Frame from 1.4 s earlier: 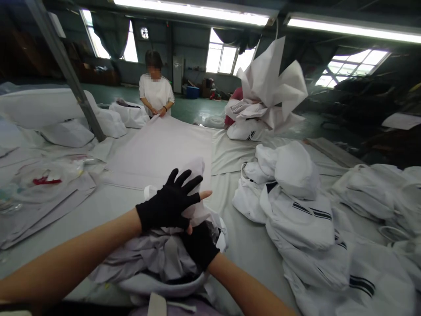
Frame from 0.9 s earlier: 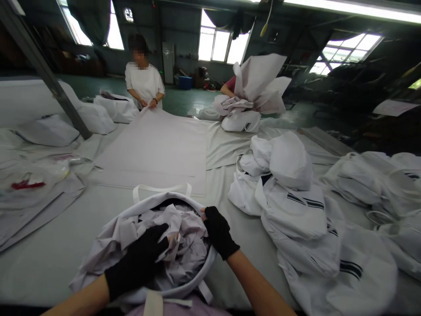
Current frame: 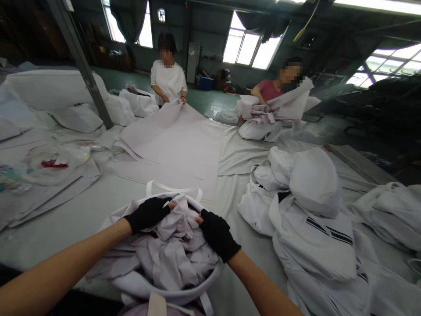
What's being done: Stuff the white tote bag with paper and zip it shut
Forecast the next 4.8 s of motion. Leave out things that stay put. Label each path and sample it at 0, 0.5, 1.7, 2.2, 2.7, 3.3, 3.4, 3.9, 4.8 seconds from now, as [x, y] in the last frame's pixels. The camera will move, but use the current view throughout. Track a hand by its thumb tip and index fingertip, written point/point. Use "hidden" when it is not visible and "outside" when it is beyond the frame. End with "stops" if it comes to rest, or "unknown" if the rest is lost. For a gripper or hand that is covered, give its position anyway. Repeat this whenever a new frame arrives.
white tote bag: [161, 250] [166, 248] [163, 246] [163, 244] [167, 239] [171, 229] [172, 231] [164, 238] [155, 240]
crumpled stuffing paper: [171, 244] [173, 241] [169, 250] [170, 255] [164, 241] [170, 231] [170, 234] [166, 227] [165, 239]
left hand: [175, 206]/[175, 207] [174, 209]/[174, 194] [189, 246]/[196, 218] [187, 245]/[190, 223] [180, 223]/[187, 220] [157, 236]/[159, 229] [162, 232]/[159, 231] [149, 234]/[154, 227] [113, 258]/[102, 259]
right hand: [196, 220]/[197, 219] [205, 218]/[204, 216] [205, 213]/[200, 207] [222, 237]/[215, 225] [177, 255]/[180, 216] [181, 258]/[178, 225] [177, 257]/[176, 223] [172, 249]/[174, 219] [151, 261]/[143, 238]

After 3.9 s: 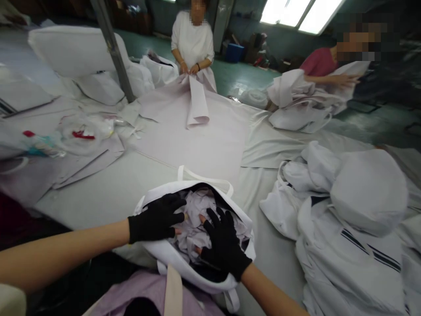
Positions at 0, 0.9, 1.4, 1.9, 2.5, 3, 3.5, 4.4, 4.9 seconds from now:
white tote bag: [192, 235] [184, 237] [185, 233] [188, 237] [182, 229] [186, 230] [186, 229] [181, 228] [180, 227]
crumpled stuffing paper: [195, 224] [192, 235] [189, 221] [188, 233] [194, 256] [202, 254] [208, 254] [206, 257] [206, 258]
left hand: [179, 231]/[182, 223] [144, 250]/[134, 247] [166, 253]/[171, 237] [203, 203]/[211, 185] [187, 231]/[204, 222] [187, 230]/[202, 218] [194, 225]/[207, 219] [188, 230]/[204, 227] [185, 229]/[202, 226]
right hand: [199, 247]/[202, 216] [177, 254]/[170, 230] [189, 264]/[183, 235] [204, 259]/[206, 225] [205, 248]/[203, 232] [233, 249]/[228, 256] [259, 225]/[259, 242] [253, 238]/[256, 242] [253, 234]/[251, 232]

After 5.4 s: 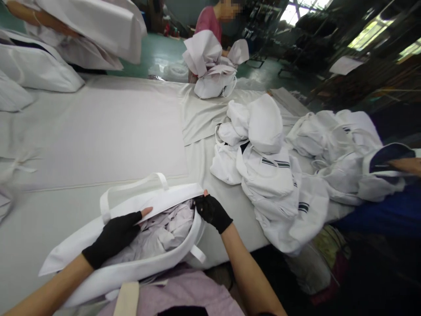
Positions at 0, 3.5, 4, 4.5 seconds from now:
white tote bag: [135, 244] [98, 249] [106, 246] [117, 262]
crumpled stuffing paper: [159, 233] [117, 234] [116, 232] [126, 235]
right hand: [203, 195]/[199, 200] [47, 251]/[64, 249] [91, 283]/[101, 256] [110, 267]/[120, 253]

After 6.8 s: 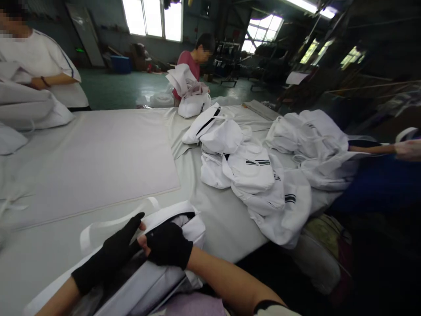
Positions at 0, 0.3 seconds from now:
white tote bag: [135, 263] [148, 255]
crumpled stuffing paper: [125, 276] [155, 256]
left hand: [143, 240]/[146, 219] [174, 245]/[171, 207]
right hand: [146, 246]/[150, 245] [200, 204]/[198, 201]

